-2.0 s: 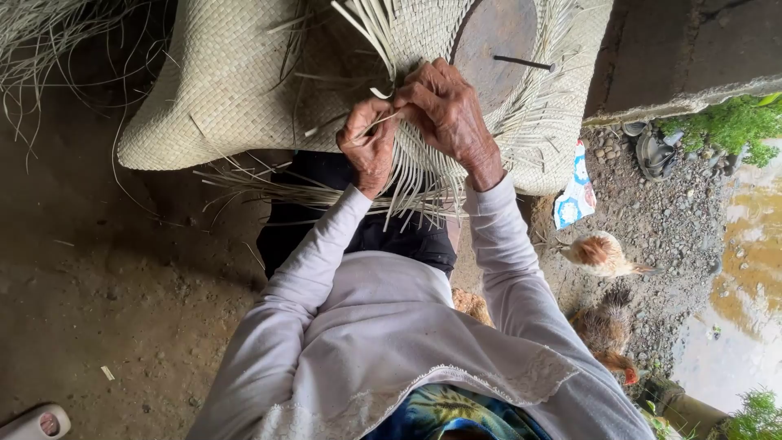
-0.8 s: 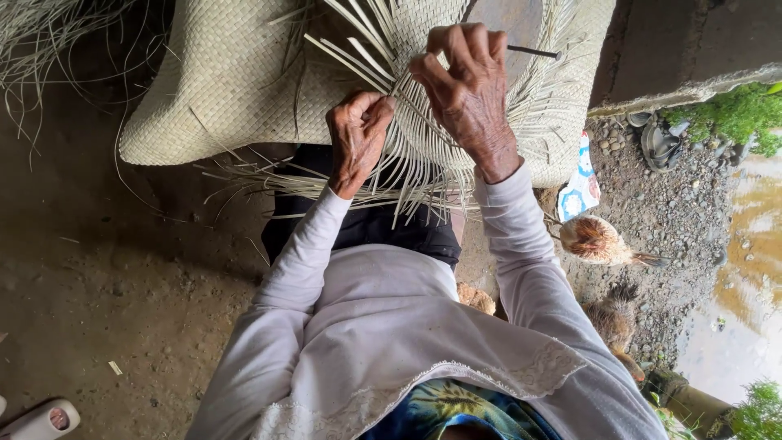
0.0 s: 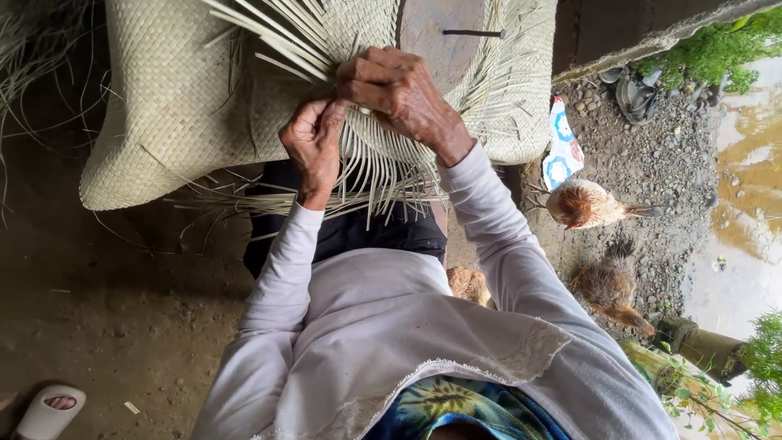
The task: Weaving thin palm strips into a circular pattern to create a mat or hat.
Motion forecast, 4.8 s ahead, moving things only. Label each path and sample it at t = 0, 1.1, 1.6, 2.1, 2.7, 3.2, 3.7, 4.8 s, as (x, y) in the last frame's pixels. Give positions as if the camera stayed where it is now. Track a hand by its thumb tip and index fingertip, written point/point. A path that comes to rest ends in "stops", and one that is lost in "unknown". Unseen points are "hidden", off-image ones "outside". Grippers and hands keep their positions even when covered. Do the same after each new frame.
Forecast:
circular palm-strip weaving with loose ends: (391, 67) (375, 78) (376, 75) (374, 66) (375, 68) (377, 63) (376, 80) (372, 82)
left hand: (344, 105)/(341, 100) (338, 98)/(338, 104) (344, 97)/(333, 95) (335, 98)/(331, 121) (325, 101)/(321, 119) (340, 109)/(334, 111) (333, 105)/(334, 113) (330, 95)/(341, 104)
right hand: (339, 83)/(337, 94) (326, 76)/(331, 68) (341, 96)/(332, 90) (335, 140)/(332, 138) (336, 131)/(346, 114) (347, 98)/(359, 103) (330, 95)/(330, 84) (334, 99)/(330, 98)

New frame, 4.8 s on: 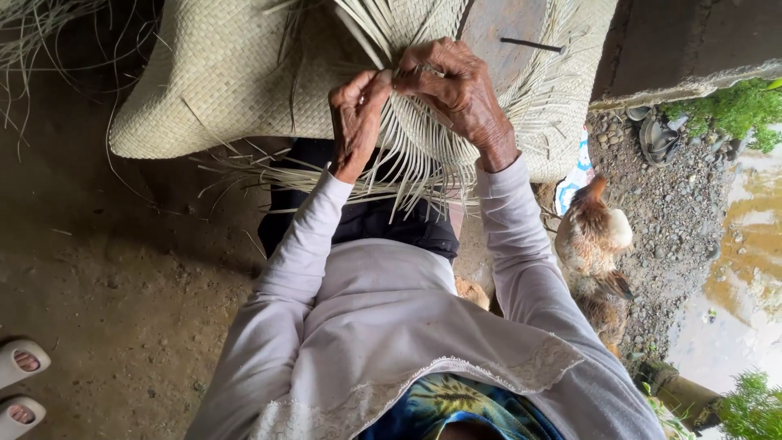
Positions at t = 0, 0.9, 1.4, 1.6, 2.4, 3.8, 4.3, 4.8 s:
circular palm-strip weaving with loose ends: (435, 71) (436, 71) (440, 59) (438, 53) (437, 67) stops
left hand: (390, 78)/(396, 89) (391, 74)/(387, 86) (395, 83)/(382, 73) (390, 77)/(386, 89) (384, 85)/(381, 88) (395, 75)/(388, 90) (394, 74)/(387, 86) (387, 68)/(372, 88)
right hand: (396, 81)/(394, 80) (402, 81)/(394, 78) (390, 75)/(393, 71) (387, 107)/(385, 116) (400, 69)/(416, 78) (386, 62)/(394, 64) (392, 48)/(394, 51) (405, 74)/(400, 78)

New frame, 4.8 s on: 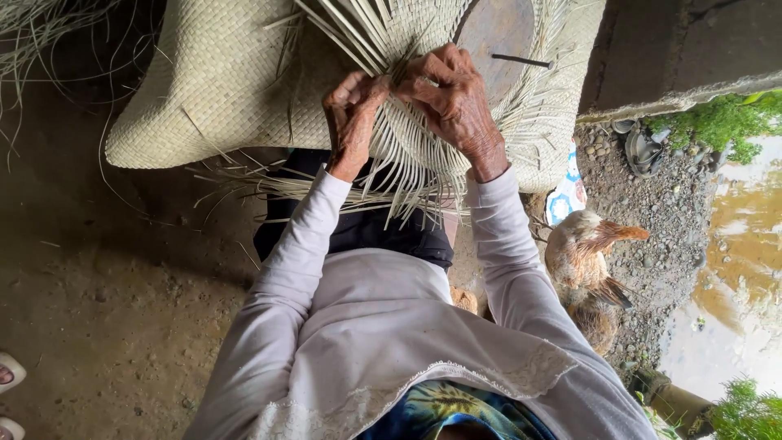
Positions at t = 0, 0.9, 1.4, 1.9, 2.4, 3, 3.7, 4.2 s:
circular palm-strip weaving with loose ends: (433, 78) (432, 69) (430, 78) (433, 78) (440, 73) (443, 64) stops
left hand: (386, 82)/(371, 101) (349, 86)/(359, 106) (382, 95)/(381, 90) (384, 94)/(380, 99) (395, 91)/(390, 93) (394, 81)/(381, 104) (390, 81)/(388, 103) (400, 80)/(385, 66)
right hand: (403, 88)/(399, 92) (376, 126)/(381, 96) (400, 77)/(413, 84) (379, 75)/(389, 67) (386, 58)/(394, 64) (399, 75)/(397, 77) (402, 86)/(405, 84) (401, 61)/(390, 48)

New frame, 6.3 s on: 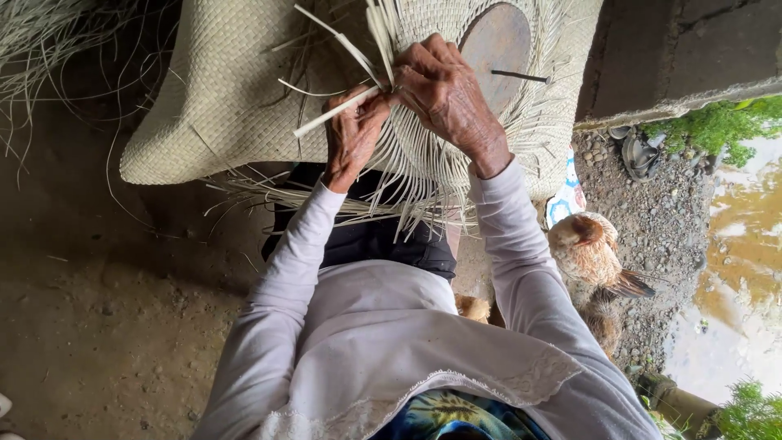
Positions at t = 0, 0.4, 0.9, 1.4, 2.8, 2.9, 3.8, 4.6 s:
circular palm-strip weaving with loose ends: (433, 90) (435, 93) (440, 90) (442, 85) (442, 72) (442, 76) (435, 92) (436, 88)
left hand: (390, 99)/(386, 102) (389, 99)/(387, 96) (393, 100)/(393, 91) (397, 95)/(402, 83) (394, 91)/(390, 103) (404, 87)/(399, 103) (386, 98)/(383, 107) (394, 93)/(393, 91)
right hand: (387, 90)/(388, 77) (399, 102)/(393, 100) (400, 73)/(398, 68) (394, 61)/(400, 71) (405, 112)/(389, 122) (384, 134)/(393, 132) (404, 75)/(425, 83) (398, 86)/(397, 92)

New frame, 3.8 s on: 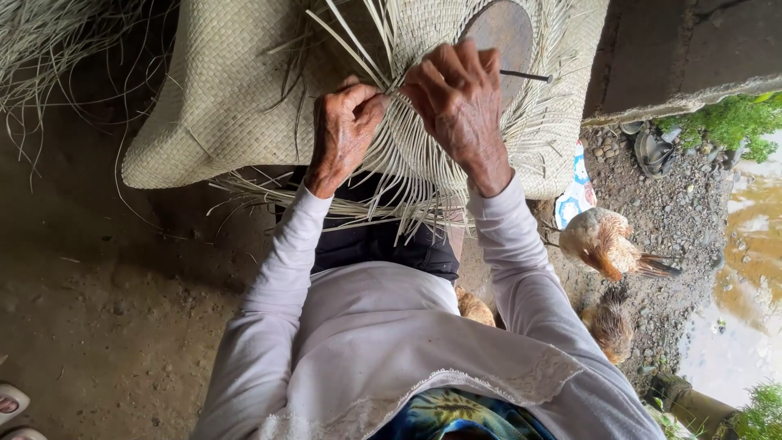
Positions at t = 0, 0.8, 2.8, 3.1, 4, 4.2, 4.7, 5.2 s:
circular palm-strip weaving with loose ends: (433, 93) (433, 88) (440, 83) (439, 73) (439, 86) stops
left hand: (382, 99)/(380, 109) (391, 94)/(390, 92) (398, 91)/(394, 85) (388, 79)/(378, 103) (386, 88)/(380, 99) (382, 86)/(376, 102) (386, 82)/(373, 103) (378, 91)/(376, 105)
right hand: (400, 75)/(422, 83) (393, 87)/(392, 93) (392, 80)/(393, 72) (382, 120)/(379, 127) (407, 63)/(424, 72) (397, 73)/(408, 65) (397, 55)/(410, 59) (391, 72)/(386, 62)

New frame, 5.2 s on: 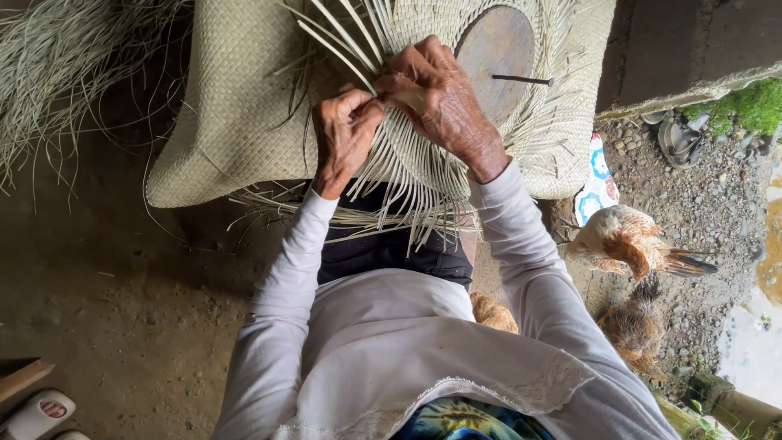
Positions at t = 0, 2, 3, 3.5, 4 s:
left hand: (374, 108)/(373, 120) (386, 92)/(382, 88) (380, 99)/(368, 110) (377, 99)/(378, 100) (369, 98)/(371, 109)
right hand: (382, 91)/(377, 81) (392, 110)/(391, 100) (377, 131)/(384, 113) (395, 95)/(410, 106) (377, 83)/(381, 75)

